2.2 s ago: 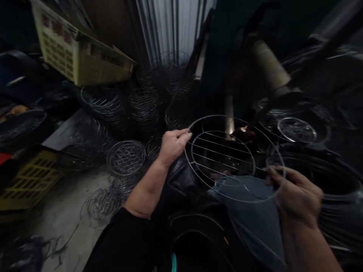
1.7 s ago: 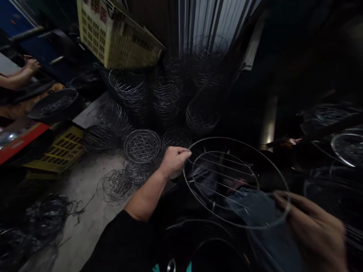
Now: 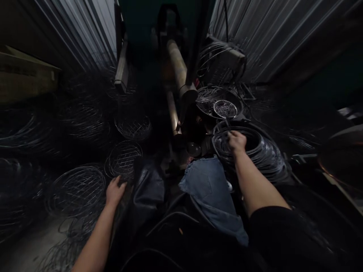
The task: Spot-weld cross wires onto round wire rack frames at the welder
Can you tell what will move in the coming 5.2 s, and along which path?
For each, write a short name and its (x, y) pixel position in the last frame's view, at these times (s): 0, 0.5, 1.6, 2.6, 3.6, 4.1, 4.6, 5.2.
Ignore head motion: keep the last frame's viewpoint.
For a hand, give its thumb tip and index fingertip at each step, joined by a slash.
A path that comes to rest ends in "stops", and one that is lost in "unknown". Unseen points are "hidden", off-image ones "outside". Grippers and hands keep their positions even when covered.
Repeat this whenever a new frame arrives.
round wire rack: hidden (210, 170) (184, 182) (171, 145) (166, 146) (162, 138) (163, 138) (165, 138)
left hand: (124, 181)/(122, 175) (184, 178)/(172, 158) (152, 161)/(155, 158) (123, 139)/(143, 134) (128, 139)/(138, 130) (125, 131)/(136, 125) (120, 131)/(133, 126) (132, 136)/(134, 124)
right hand: (228, 132)/(227, 134) (213, 200)/(204, 196) (211, 156)/(208, 153) (211, 135)/(215, 131) (190, 119)/(191, 119) (186, 113)/(188, 116) (187, 118)/(190, 116) (194, 121)/(197, 122)

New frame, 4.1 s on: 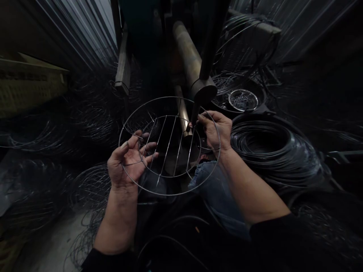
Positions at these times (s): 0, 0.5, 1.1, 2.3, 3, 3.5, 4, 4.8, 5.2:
round wire rack: (171, 146) (171, 146) (174, 145) (167, 139) (171, 148) (174, 153) (164, 144) (167, 142) (169, 146)
left hand: (128, 143)/(140, 133) (124, 142)/(138, 133) (137, 146)/(138, 131) (130, 141)/(127, 124) (131, 133)/(133, 127) (134, 148)/(131, 139) (125, 148)/(121, 139) (128, 149)/(126, 141) (113, 135)/(114, 126)
right hand: (198, 114)/(200, 117) (199, 120)/(203, 118) (209, 125)/(211, 124) (197, 117)/(199, 118) (210, 147)/(212, 145) (211, 141)/(213, 143) (198, 125)/(198, 129) (197, 120)/(197, 122) (209, 154)/(212, 148)

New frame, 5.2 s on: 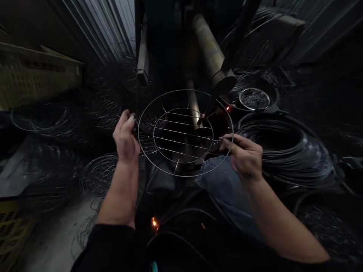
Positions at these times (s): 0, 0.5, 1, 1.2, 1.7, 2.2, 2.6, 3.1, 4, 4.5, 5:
round wire rack: (184, 134) (187, 141) (182, 133) (183, 136) (185, 138) (187, 133) (192, 134) (194, 130) (180, 135) (182, 134) (181, 128)
left hand: (134, 119)/(134, 112) (147, 136)/(145, 128) (143, 137)/(140, 128) (144, 141)/(139, 131) (150, 152)/(142, 139) (157, 152)/(154, 142) (147, 132)/(148, 130) (165, 120)/(164, 108) (141, 134)/(141, 125) (139, 128)/(140, 118) (137, 122)/(139, 113)
right hand: (222, 144)/(225, 138) (221, 119)/(223, 120) (213, 114)/(216, 112) (218, 144)/(222, 136) (226, 133)/(229, 132) (225, 120)/(229, 121) (223, 116)/(228, 119) (223, 115)/(227, 118) (215, 126)/(218, 122) (216, 117)/(216, 118) (218, 111)/(219, 114)

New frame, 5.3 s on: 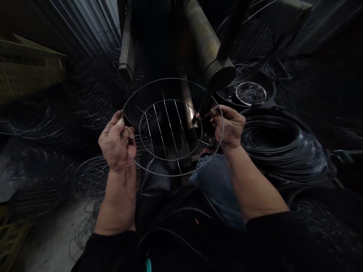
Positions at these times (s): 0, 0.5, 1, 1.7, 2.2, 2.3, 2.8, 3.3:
left hand: (122, 121)/(124, 113) (124, 121)/(124, 112) (125, 125)/(125, 116) (134, 119)/(133, 100) (127, 128)/(124, 119) (124, 131)/(121, 122) (128, 129)/(121, 120) (130, 129)/(125, 122)
right hand: (209, 111)/(213, 110) (208, 108)/(211, 109) (208, 109)/(213, 109) (212, 143)/(213, 141) (214, 113)/(217, 116) (210, 112)/(213, 113) (208, 107)/(212, 109) (207, 105)/(211, 107)

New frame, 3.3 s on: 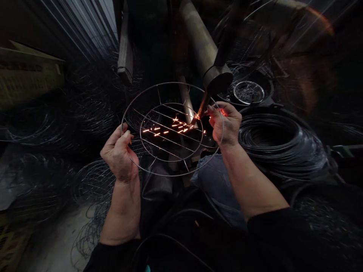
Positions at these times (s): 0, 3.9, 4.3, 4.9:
stack of round wire racks: (94, 180) (80, 179) (77, 180) (75, 181)
left hand: (130, 132)/(125, 125) (66, 266)/(69, 265) (85, 239)/(88, 238) (100, 216)/(95, 219)
right hand: (207, 105)/(211, 107) (113, 169)/(111, 173) (106, 166)/(106, 168) (105, 172)/(105, 170)

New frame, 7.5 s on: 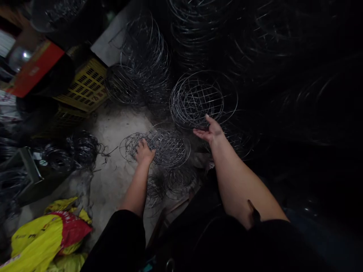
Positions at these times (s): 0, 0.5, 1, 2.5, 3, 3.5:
stack of round wire racks: (199, 100) (202, 91) (200, 97) (221, 117) stops
left hand: (154, 148)/(144, 138) (192, 112)/(177, 102) (192, 120)/(176, 107) outside outside outside
right hand: (207, 115)/(203, 120) (202, 115)/(207, 116) (251, 117)/(255, 113) unknown

